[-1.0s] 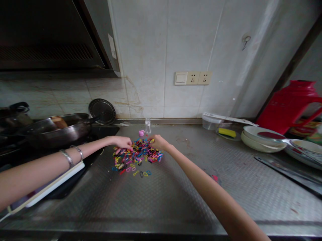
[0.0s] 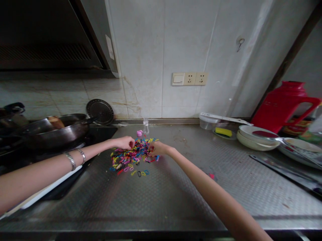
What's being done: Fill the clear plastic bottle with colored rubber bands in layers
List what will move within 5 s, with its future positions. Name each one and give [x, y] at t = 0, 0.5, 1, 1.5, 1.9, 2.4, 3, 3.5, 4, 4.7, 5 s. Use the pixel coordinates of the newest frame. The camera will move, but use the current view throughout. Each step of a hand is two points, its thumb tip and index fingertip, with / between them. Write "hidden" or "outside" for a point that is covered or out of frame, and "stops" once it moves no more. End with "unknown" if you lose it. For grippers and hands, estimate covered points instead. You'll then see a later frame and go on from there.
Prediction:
left hand: [131, 149]/[133, 148] [132, 149]/[137, 145] [132, 147]/[135, 147] [137, 142]/[144, 142] [163, 150]/[167, 150] [165, 152]/[170, 151] [165, 155]/[170, 151] [164, 153]/[168, 152] [162, 151]/[166, 151] [162, 150]/[165, 151] [149, 143]/[153, 142]
right hand: [150, 157]/[149, 152] [152, 146]/[147, 143] [153, 145]/[148, 145] [167, 142]/[165, 143] [186, 149]/[189, 152] [189, 152]/[190, 154] [189, 153]/[188, 151] [189, 153]/[187, 150] [189, 152]/[187, 150] [189, 153]/[187, 150] [180, 154]/[178, 148]

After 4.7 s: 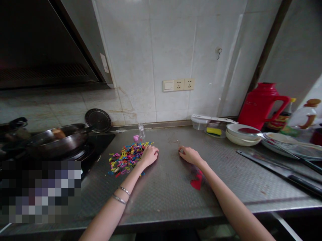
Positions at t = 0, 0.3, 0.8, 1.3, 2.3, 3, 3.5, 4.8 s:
pile of colored rubber bands: [128, 157] [128, 157] [132, 157] [132, 158] [136, 153] [175, 151] [177, 154] [177, 154]
left hand: [156, 152]/[159, 153] [144, 147]/[147, 146] [118, 156]/[116, 153] [125, 149]/[128, 147] [132, 143]/[135, 140] [170, 140]/[174, 139] [170, 146]/[173, 143] [122, 177]/[129, 166]
right hand: [181, 153]/[180, 151] [173, 155]/[170, 150] [145, 146]/[147, 143] [134, 152]/[135, 149] [138, 142]/[134, 143] [175, 139]/[172, 141] [178, 141]/[173, 140] [139, 178]/[132, 166]

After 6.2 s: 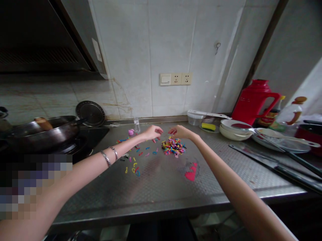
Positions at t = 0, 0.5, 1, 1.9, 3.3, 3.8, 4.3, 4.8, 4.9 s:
left hand: [160, 136]/[163, 133] [126, 155]/[131, 151] [125, 159]/[130, 157] [145, 142]/[148, 139] [126, 173]/[128, 172] [139, 149]/[142, 149] [149, 132]/[150, 132] [123, 138]/[123, 138] [125, 138]/[124, 138]
right hand: [173, 137]/[169, 134] [152, 160]/[145, 155] [133, 169]/[130, 168] [170, 144]/[165, 142] [139, 173]/[133, 172] [155, 149]/[151, 150] [167, 135]/[166, 135] [148, 139]/[147, 135] [146, 139]/[145, 134]

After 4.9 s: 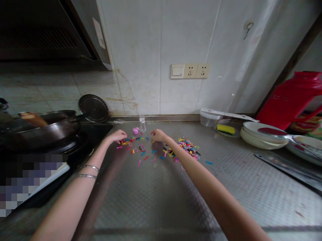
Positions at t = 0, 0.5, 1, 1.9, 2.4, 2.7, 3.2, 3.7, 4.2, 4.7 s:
pile of colored rubber bands: [185, 149] [185, 149] [185, 149] [185, 149] [181, 151] [179, 151] [171, 151] stops
left hand: [128, 138]/[128, 138] [136, 136]/[137, 137] [126, 131]/[127, 132] [125, 145]/[127, 143] [136, 151]/[138, 148] [141, 153]/[143, 151] [136, 149]/[136, 146] [138, 152]/[137, 147] [147, 147]/[150, 146] [128, 144]/[129, 143]
right hand: [152, 140]/[151, 134] [139, 143]/[138, 135] [132, 148]/[133, 144] [173, 137]/[171, 134] [186, 160]/[179, 144] [175, 150]/[173, 143] [164, 148]/[161, 138] [189, 163]/[183, 147] [155, 166]/[151, 163] [138, 167]/[137, 168]

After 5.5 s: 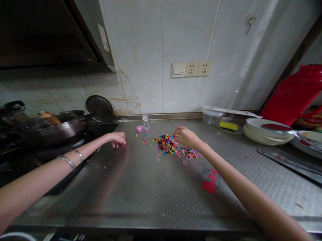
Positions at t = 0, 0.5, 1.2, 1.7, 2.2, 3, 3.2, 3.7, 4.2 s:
pile of colored rubber bands: [170, 145] [170, 145] [170, 145] [170, 145] [170, 145] [170, 145] [170, 145] [181, 147] [182, 148]
left hand: [125, 145]/[124, 145] [142, 141]/[141, 142] [138, 133]/[136, 135] [142, 137]/[142, 138] [143, 132]/[143, 133] [144, 133]/[144, 133] [145, 134]/[144, 134] [168, 146]/[168, 137] [170, 142]/[173, 140]
right hand: [176, 137]/[173, 136] [184, 138]/[182, 137] [186, 139]/[184, 140] [186, 140]/[182, 140] [161, 135]/[158, 135] [147, 133]/[146, 134] [146, 133]/[146, 134] [188, 150]/[185, 139] [184, 146]/[182, 146]

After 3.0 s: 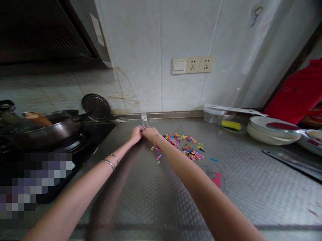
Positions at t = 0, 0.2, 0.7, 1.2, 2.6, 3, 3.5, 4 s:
pile of colored rubber bands: [176, 143] [176, 143] [184, 152] [183, 151] [176, 144] [173, 143] [168, 144] [171, 143]
left hand: [143, 133]/[143, 134] [144, 134]/[143, 135] [168, 147]/[168, 138] [171, 143]/[173, 140] [164, 150]/[167, 141] [158, 146]/[164, 143] [155, 144]/[158, 139] [158, 149]/[163, 145]
right hand: [146, 134]/[145, 135] [145, 134]/[145, 134] [190, 152]/[186, 139] [185, 147]/[183, 147] [190, 139]/[190, 134] [180, 137]/[180, 135] [171, 136]/[168, 132] [187, 141]/[182, 140]

